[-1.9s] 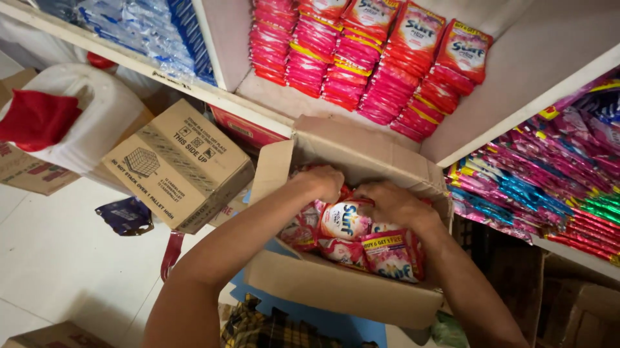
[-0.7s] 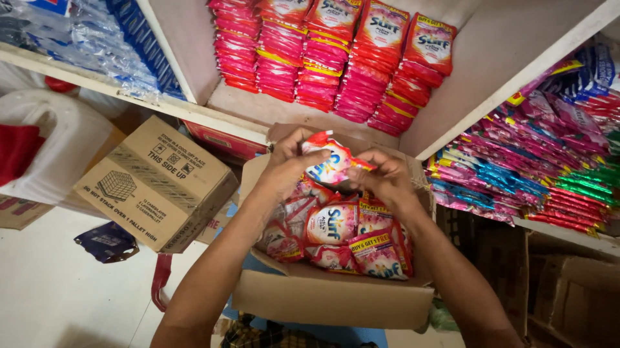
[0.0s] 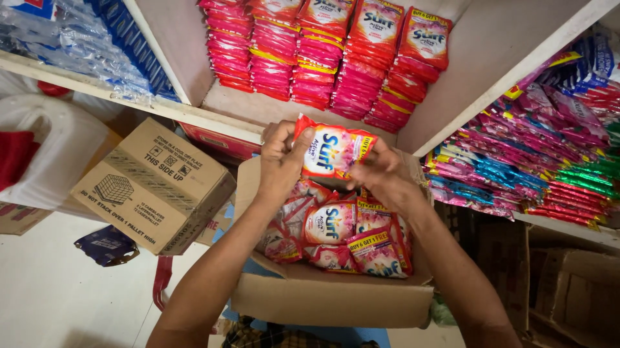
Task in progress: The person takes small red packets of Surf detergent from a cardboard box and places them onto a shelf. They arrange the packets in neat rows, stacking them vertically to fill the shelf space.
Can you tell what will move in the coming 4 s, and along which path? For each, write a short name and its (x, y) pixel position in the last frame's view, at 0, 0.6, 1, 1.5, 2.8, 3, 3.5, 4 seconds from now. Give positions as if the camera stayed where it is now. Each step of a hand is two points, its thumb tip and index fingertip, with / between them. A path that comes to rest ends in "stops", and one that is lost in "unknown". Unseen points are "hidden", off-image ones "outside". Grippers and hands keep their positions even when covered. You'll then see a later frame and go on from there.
red Surf detergent packet: (334, 151) (333, 149) (337, 154) (340, 154) (338, 150) (340, 149) (345, 185) (336, 172)
left hand: (310, 131)/(307, 134) (308, 133)/(308, 142) (333, 168)/(330, 145) (322, 146)/(327, 144) (305, 136)/(315, 135) (306, 136)/(316, 134) (344, 192)/(352, 177) (338, 171)/(341, 154)
right hand: (355, 163)/(354, 142) (356, 162)/(357, 138) (357, 160)/(360, 138) (360, 155)/(360, 142) (380, 143)/(377, 145) (383, 143)/(379, 144) (374, 151)/(377, 142) (359, 157)/(358, 155)

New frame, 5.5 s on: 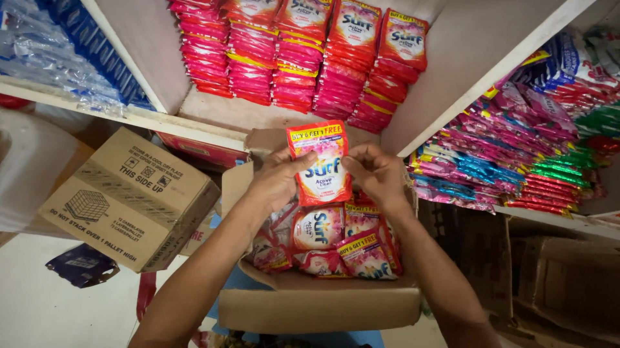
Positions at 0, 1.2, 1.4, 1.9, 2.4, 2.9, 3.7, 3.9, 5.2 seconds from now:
red Surf detergent packet: (320, 164) (328, 173) (329, 174) (337, 174) (338, 173) (342, 169) (340, 170) (342, 166) (365, 96)
left hand: (313, 156)/(319, 146) (320, 165)/(328, 156) (321, 165)/(329, 155) (328, 180)/(317, 125) (323, 184)/(335, 153) (321, 188)/(335, 146) (319, 198)/(338, 149) (316, 193)/(337, 146) (354, 111)/(358, 72)
right hand: (346, 162)/(345, 159) (361, 149)/(358, 149) (360, 148)/(357, 148) (369, 141)/(365, 148) (370, 140)/(371, 148) (375, 138)/(373, 140) (371, 143)/(368, 143) (376, 139)/(373, 142) (385, 135)/(395, 112)

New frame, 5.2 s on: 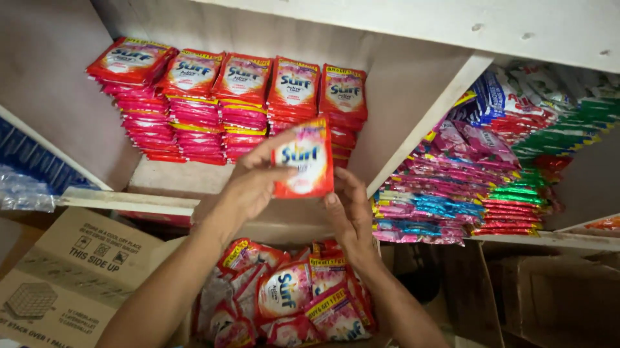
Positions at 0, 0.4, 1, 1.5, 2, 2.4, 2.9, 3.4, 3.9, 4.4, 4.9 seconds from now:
red Surf detergent packet: (302, 159) (332, 88) (349, 90) (348, 89) (347, 89) (343, 91) (335, 98) stops
red Surf detergent packet: (284, 290) (284, 290) (284, 290) (284, 290) (284, 290) (284, 290) (284, 290) (284, 290) (284, 290) (286, 289) (286, 274)
left hand: (295, 174)/(295, 134) (324, 96)/(328, 62) (343, 87)/(349, 67) (355, 93)/(351, 76) (367, 96)/(368, 76) (358, 105)/(360, 82) (288, 234)/(285, 231) (273, 288)/(279, 264) (265, 294)/(269, 276) (264, 280)/(273, 273) (266, 266)/(273, 253)
right hand: (327, 196)/(334, 171) (315, 202)/(328, 172) (308, 210)/(309, 192) (305, 213)/(303, 199) (305, 215)/(300, 203) (305, 213)/(305, 202) (319, 211)/(319, 216) (286, 254)/(288, 246) (303, 278)/(299, 265) (306, 273)/(298, 265) (297, 258)/(294, 253)

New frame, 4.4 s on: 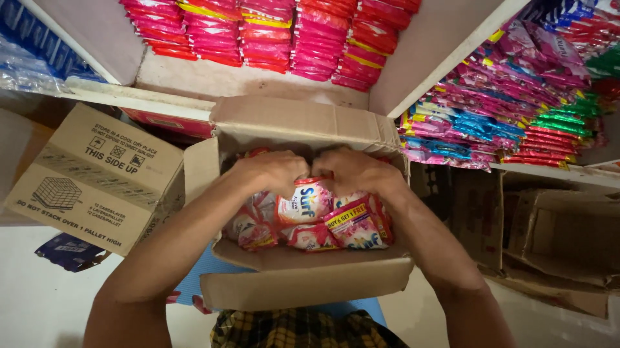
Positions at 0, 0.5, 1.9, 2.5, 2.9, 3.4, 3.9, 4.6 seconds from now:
red Surf detergent packet: (304, 202) (308, 187) (328, 98) (301, 104) (301, 89) (302, 86) (310, 89) (305, 89)
left hand: (285, 191)/(293, 186) (289, 176)/(296, 164) (309, 133)/(313, 103) (290, 102)/(290, 82) (275, 87)/(283, 74) (266, 78)/(285, 72) (267, 74)/(297, 72) (290, 103)/(291, 75)
right hand: (327, 187)/(320, 179) (324, 170)/(320, 164) (331, 130)/(339, 95) (320, 140)/(320, 105) (328, 122)/(339, 89) (333, 125)/(336, 102) (328, 122)/(333, 94) (341, 103)/(338, 100)

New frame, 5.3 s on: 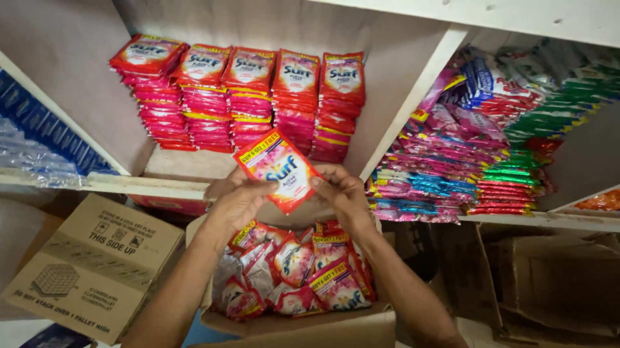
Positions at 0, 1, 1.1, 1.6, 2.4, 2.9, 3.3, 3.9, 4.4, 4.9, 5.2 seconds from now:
red Surf detergent packet: (278, 171) (296, 75) (297, 70) (304, 63) (306, 66) (302, 69) (297, 85) stops
red Surf detergent packet: (293, 261) (293, 261) (293, 261) (293, 261) (293, 261) (293, 261) (293, 261) (293, 261) (300, 256) (295, 253) (287, 210)
left hand: (275, 185)/(273, 160) (283, 72)/(277, 56) (286, 68)/(279, 51) (291, 56)/(289, 39) (319, 77)/(323, 65) (315, 71)/(310, 55) (311, 150)/(315, 135) (284, 240)/(287, 234) (285, 243)/(292, 233) (290, 241)/(292, 229) (274, 196)/(273, 183)
right hand: (315, 179)/(311, 172) (323, 147)/(326, 123) (320, 134)/(326, 108) (329, 111)/(336, 91) (327, 117)/(333, 98) (327, 115)/(330, 98) (321, 172)/(315, 162) (307, 214)/(300, 207) (307, 219)/(299, 211) (304, 218)/(299, 210) (307, 214)/(305, 206)

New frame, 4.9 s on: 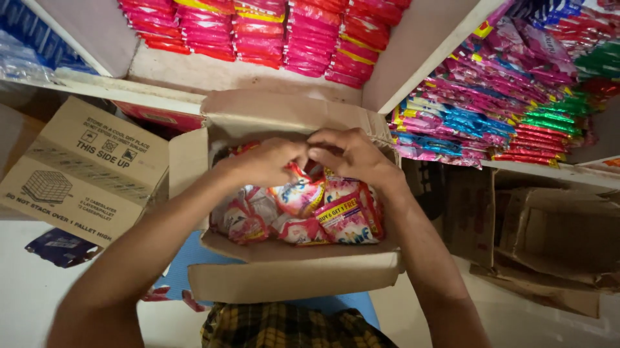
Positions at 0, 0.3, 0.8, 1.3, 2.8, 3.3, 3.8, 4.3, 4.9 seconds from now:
red Surf detergent packet: (298, 191) (294, 145) (307, 127) (316, 117) (321, 120) (313, 131) (315, 143) (321, 126) (312, 143)
left hand: (295, 180)/(298, 167) (280, 127)/(279, 110) (272, 114)/(283, 102) (279, 126)/(285, 101) (269, 119)/(277, 96) (279, 132)/(289, 100) (286, 141)/(299, 114) (291, 132)/(287, 103) (288, 131)/(290, 122)
right hand: (315, 158)/(309, 147) (319, 153)/(317, 143) (335, 123)/(338, 121) (348, 112)/(345, 106) (367, 114)/(361, 113) (343, 122)/(339, 120) (336, 131)/(331, 127) (351, 114)/(345, 113) (336, 123)/(332, 123)

